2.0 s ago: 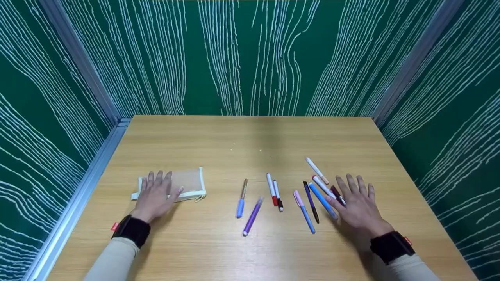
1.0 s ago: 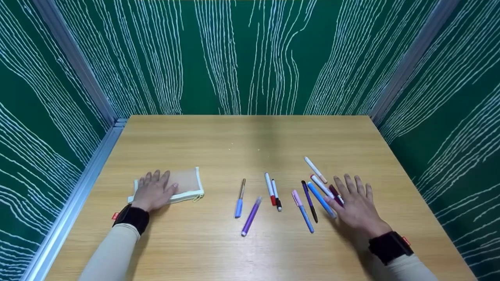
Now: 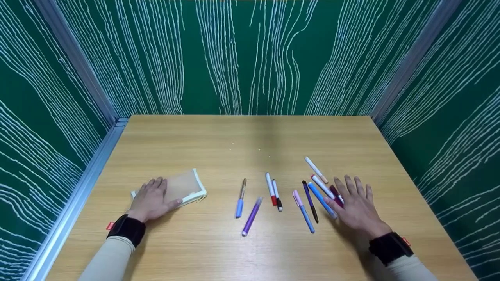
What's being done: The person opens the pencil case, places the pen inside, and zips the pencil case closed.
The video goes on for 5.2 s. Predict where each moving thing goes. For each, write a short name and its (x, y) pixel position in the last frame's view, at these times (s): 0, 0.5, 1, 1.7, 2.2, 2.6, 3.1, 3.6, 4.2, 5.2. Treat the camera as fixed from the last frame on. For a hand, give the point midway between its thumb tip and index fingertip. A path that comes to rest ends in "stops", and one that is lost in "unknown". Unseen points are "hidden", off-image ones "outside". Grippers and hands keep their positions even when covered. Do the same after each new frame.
translucent mesh pencil case with pale green trim: (172, 191) (172, 195) (175, 201) (180, 206) (187, 210) (195, 212) (203, 212) (207, 211) stops
left hand: (183, 188) (183, 194) (187, 200) (191, 205) (197, 211) (206, 214) (217, 221) (218, 211) (220, 214) (217, 210)

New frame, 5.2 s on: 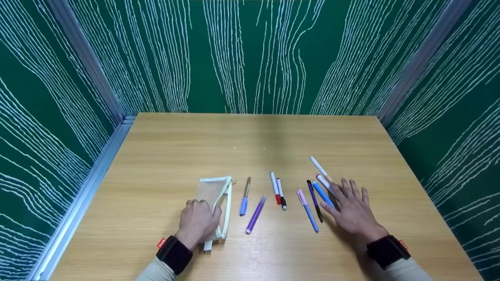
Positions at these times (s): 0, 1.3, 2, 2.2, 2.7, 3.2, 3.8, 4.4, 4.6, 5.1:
right hand: (337, 192) (333, 191) (315, 187) (307, 187) (286, 192) (277, 195) (266, 193) (257, 194) stops

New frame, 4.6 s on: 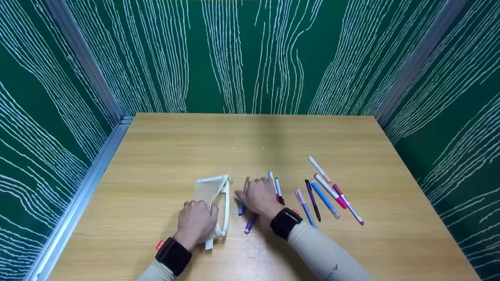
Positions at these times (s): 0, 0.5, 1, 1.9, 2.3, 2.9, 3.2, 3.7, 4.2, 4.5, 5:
clear pen with blue cap: (244, 196) (244, 196) (244, 196) (243, 193) (235, 199) (226, 207) (223, 208) (219, 207) (211, 203) (206, 201) (208, 200)
right hand: (255, 192) (252, 193) (256, 194) (252, 194) (245, 200) (235, 206) (233, 207) (228, 206) (223, 206) stops

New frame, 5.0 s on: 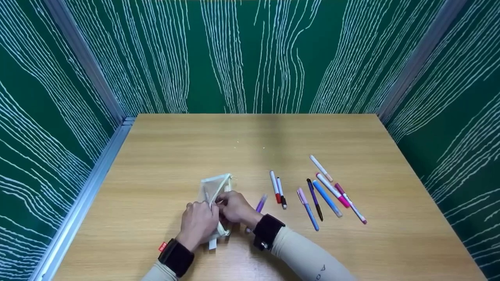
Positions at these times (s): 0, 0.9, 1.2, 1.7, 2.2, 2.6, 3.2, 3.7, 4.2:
right hand: (224, 205) (245, 197) (254, 197) (265, 201) (268, 207) (266, 211) (267, 210) (268, 211) (263, 206)

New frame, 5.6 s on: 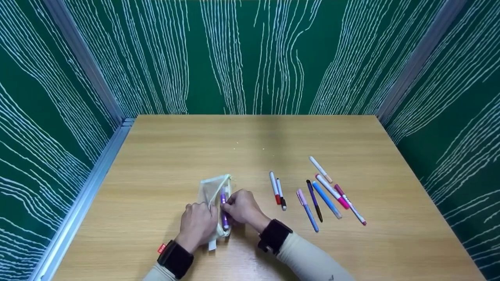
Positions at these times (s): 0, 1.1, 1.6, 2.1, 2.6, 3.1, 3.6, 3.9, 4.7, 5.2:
purple pen: (224, 209) (209, 202) (205, 202) stops
right hand: (233, 207) (223, 210) (221, 210) (230, 206) (238, 199) (251, 194) (268, 191) (275, 191) (287, 192) (286, 189)

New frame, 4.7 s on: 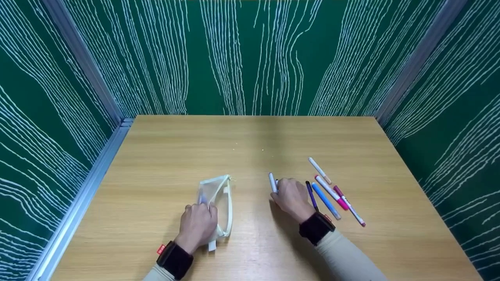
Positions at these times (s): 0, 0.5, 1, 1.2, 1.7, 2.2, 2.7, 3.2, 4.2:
white marker with red cap: (273, 187) (273, 186) (273, 186) (271, 185) (268, 185) (258, 187) (244, 197) (230, 203) (218, 206)
right hand: (287, 193) (286, 190) (283, 191) (284, 191) (282, 189) (269, 194) (253, 202) (239, 208) (227, 211)

